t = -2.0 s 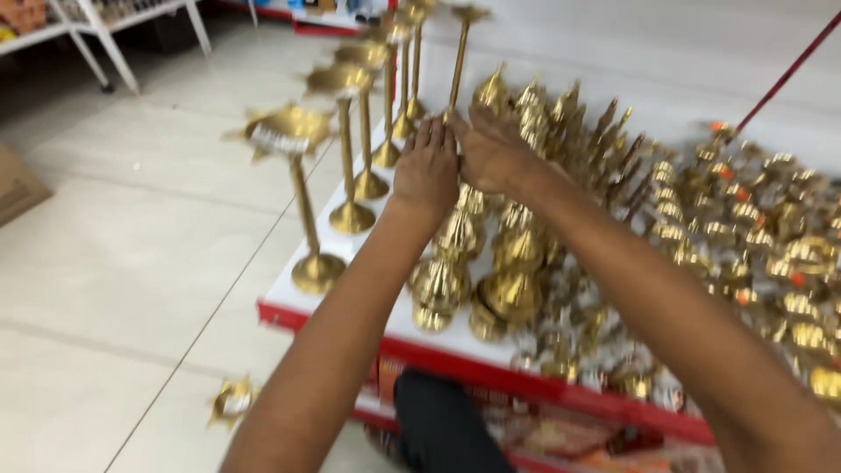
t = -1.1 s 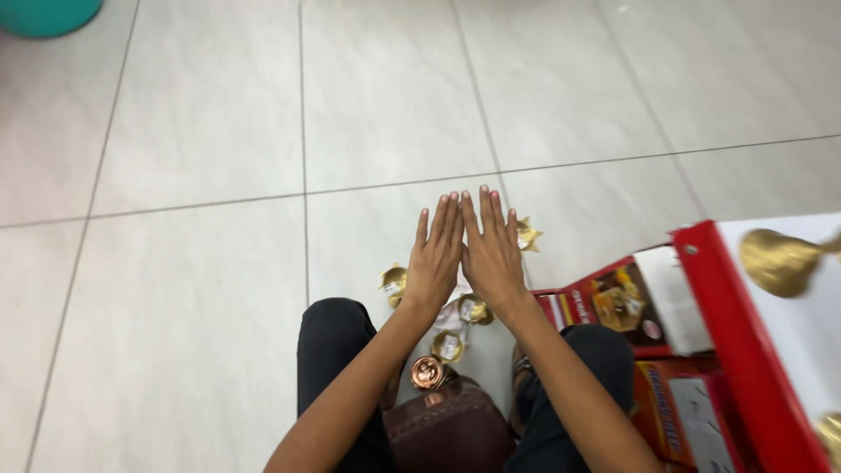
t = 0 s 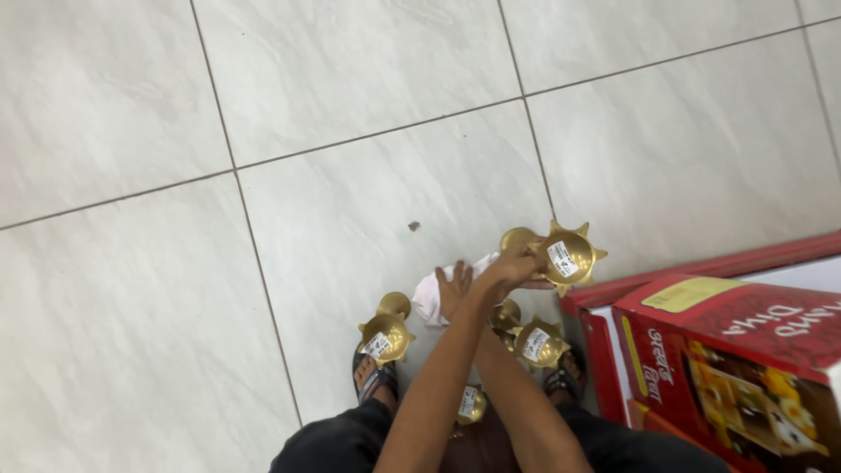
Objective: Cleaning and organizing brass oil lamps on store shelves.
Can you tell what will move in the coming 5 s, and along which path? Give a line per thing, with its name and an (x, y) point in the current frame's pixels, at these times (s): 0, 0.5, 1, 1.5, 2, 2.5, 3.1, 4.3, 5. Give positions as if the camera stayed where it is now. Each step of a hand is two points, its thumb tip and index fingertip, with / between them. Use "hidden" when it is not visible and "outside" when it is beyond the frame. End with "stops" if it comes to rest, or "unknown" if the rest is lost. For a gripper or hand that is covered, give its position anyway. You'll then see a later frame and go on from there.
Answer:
tall brass oil lamp with star-shaped bowl: (552, 254) (534, 208) (460, 467) (428, 465) outside outside outside outside outside
pale pink-white cloth: (440, 294) (463, 249) (741, 446) (570, 452) outside (669, 461) (613, 417) outside outside
left hand: (546, 262)/(548, 240) (525, 229)/(547, 180) (436, 338)/(517, 289) (486, 353)/(567, 316) (490, 428)/(583, 354) (547, 460)/(595, 400) outside/(667, 437) (552, 411)/(565, 356) (584, 469)/(582, 454)
right hand: (440, 312)/(439, 268) (494, 212)/(505, 190) (759, 382)/(772, 298) (542, 461)/(521, 418) (639, 392)/(667, 327) (660, 424)/(664, 305) (575, 402)/(606, 328) outside/(602, 426) outside/(552, 431)

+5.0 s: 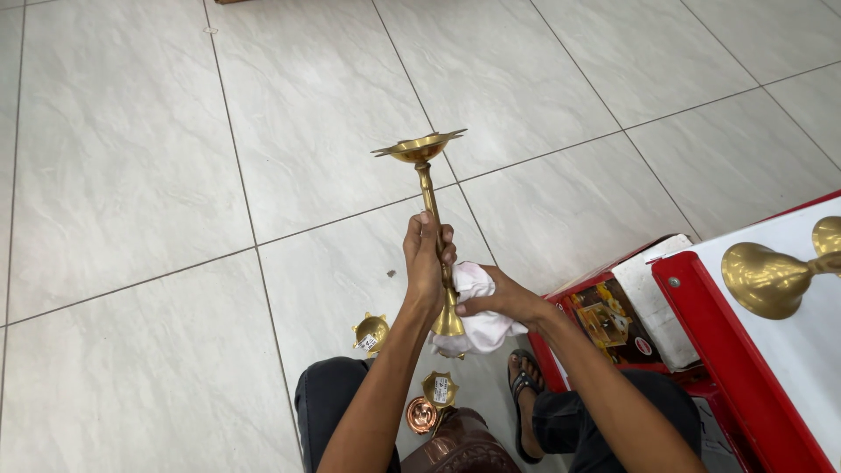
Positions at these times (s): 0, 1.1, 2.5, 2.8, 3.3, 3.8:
tall brass oil lamp with star-shaped bowl: (431, 217) (442, 230) (468, 255) (453, 255) (408, 289) (415, 289)
pale pink-white cloth: (478, 310) (473, 315) (499, 266) (514, 250) (479, 283) (506, 250)
left hand: (425, 211)/(436, 229) (428, 211)/(449, 221) (447, 254)/(450, 244) (466, 256)/(456, 265) (473, 277)/(467, 255) (475, 284)/(467, 256)
right hand: (460, 313)/(451, 279) (449, 307)/(442, 288) (500, 253)/(493, 231) (527, 233)/(519, 222) (463, 281)/(461, 260) (480, 259)/(488, 243)

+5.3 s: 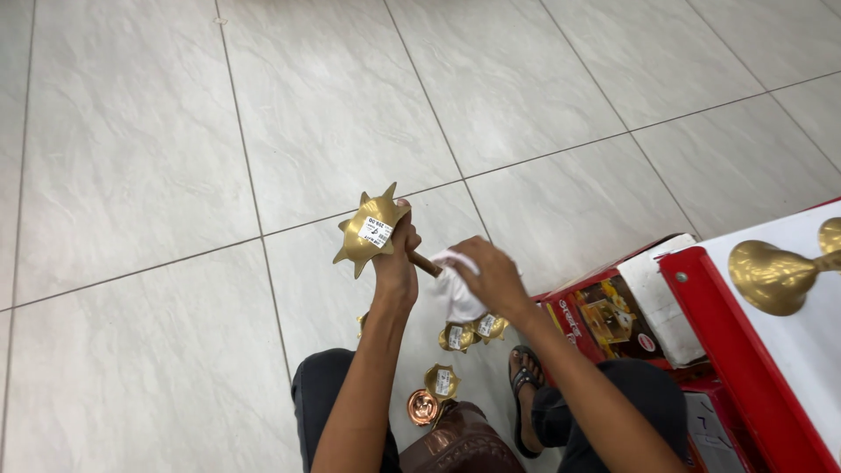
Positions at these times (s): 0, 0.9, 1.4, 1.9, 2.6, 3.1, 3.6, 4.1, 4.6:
tall brass oil lamp with star-shaped bowl: (402, 250) (428, 256) (402, 240) (394, 233) (513, 238) (570, 249) outside hidden hidden
pale pink-white cloth: (459, 286) (490, 252) (464, 297) (502, 266) (531, 301) stops
left hand: (410, 215)/(410, 211) (423, 237)/(443, 235) (431, 238)/(426, 241) (401, 233)/(415, 236) (481, 253)/(484, 242) (536, 266)/(541, 238) outside outside outside
right hand: (452, 261)/(450, 251) (491, 251)/(502, 227) (467, 281)/(457, 264) (488, 255)/(482, 244) (482, 251)/(481, 235) (550, 261)/(550, 256) outside outside outside

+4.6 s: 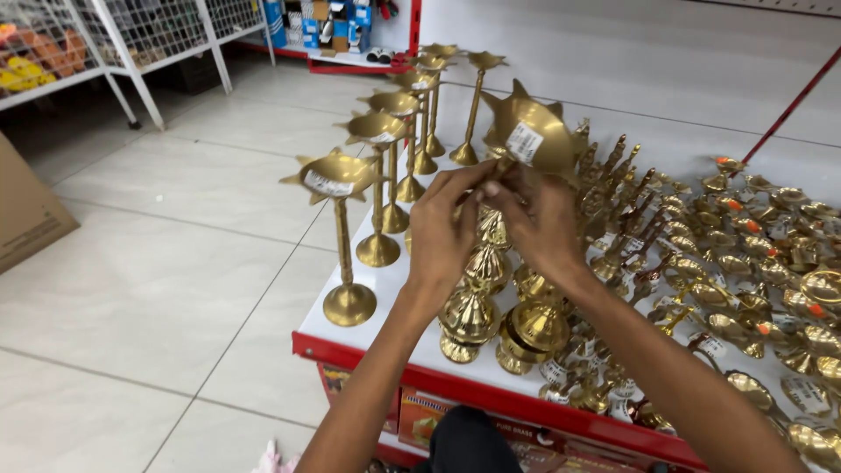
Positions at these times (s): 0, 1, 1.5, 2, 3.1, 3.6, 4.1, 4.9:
tall brass oil lamp with star-shaped bowl: (506, 164) (466, 143) (464, 131) (462, 124) (485, 125) (485, 125) (485, 125) hidden
left hand: (475, 196)/(488, 157) (452, 162)/(457, 160) (464, 164)/(462, 163) (466, 160)/(468, 168) (463, 186)/(453, 152) (442, 229)/(429, 170) (442, 301)/(439, 272) outside
right hand: (494, 189)/(491, 175) (469, 130)/(477, 114) (465, 116)/(476, 101) (463, 112)/(476, 94) (467, 156)/(473, 121) (470, 201)/(444, 147) (457, 247)/(407, 181) outside

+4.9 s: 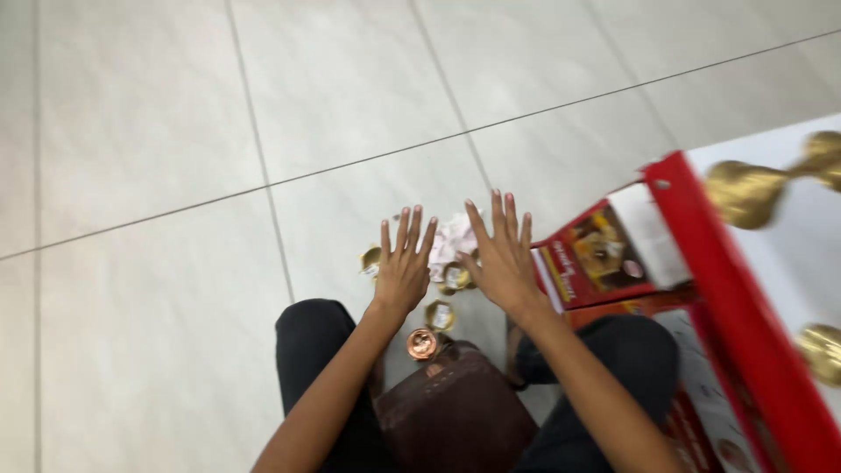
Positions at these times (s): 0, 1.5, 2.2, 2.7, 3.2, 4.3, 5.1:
smaller brass oil lamp with star-shaped bowl: (373, 263) (400, 246) (385, 221) (400, 218) (408, 218) (438, 209) (432, 213)
pale pink-white cloth: (452, 242) (446, 249) (425, 239) (456, 211) (457, 219) (457, 215) (432, 289)
left hand: (429, 268)/(435, 219) (395, 259)/(394, 246) (360, 227)/(386, 214) (390, 184)/(421, 181) (420, 192)/(458, 186) (419, 177)/(427, 194) (442, 197)/(451, 200)
right hand: (455, 252)/(470, 203) (438, 262)/(428, 244) (429, 229)/(428, 221) (463, 201)/(466, 181) (445, 233)/(443, 210) (453, 224)/(455, 187) (424, 256)/(422, 237)

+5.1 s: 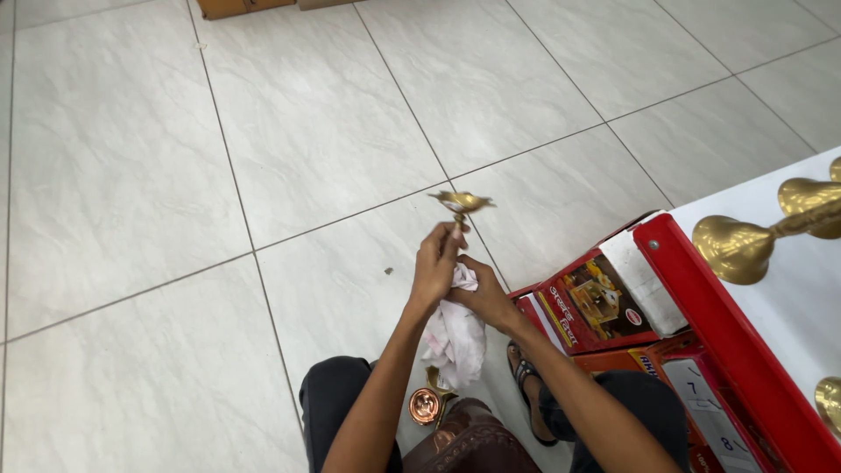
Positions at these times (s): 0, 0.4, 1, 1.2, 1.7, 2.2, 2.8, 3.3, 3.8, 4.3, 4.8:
smaller brass oil lamp with star-shaped bowl: (457, 250) (402, 248) (418, 265) (405, 270) (401, 243) (405, 229) (465, 226) (487, 264) (485, 260) (434, 251) (422, 267)
pale pink-white cloth: (455, 328) (459, 315) (465, 258) (451, 264) (456, 278) (475, 299) (473, 285) (497, 258) (518, 254) (481, 280) (444, 319)
left hand: (462, 232)/(470, 233) (375, 208)/(393, 203) (429, 251)/(455, 248) (426, 257)/(448, 246) (429, 245)/(429, 246) (430, 237)/(433, 226) (464, 270)/(454, 242) (483, 277)/(479, 262) (479, 267)/(490, 279) (438, 252)/(439, 250) (431, 272)/(432, 254)
right hand: (444, 293)/(440, 273) (457, 322)/(443, 278) (467, 279)/(467, 249) (463, 289)/(445, 261) (453, 306)/(443, 268) (475, 298)/(467, 256) (465, 265)/(464, 232) (502, 226)/(503, 219) (544, 213)/(554, 194) (499, 236)/(500, 227) (457, 271)/(454, 259)

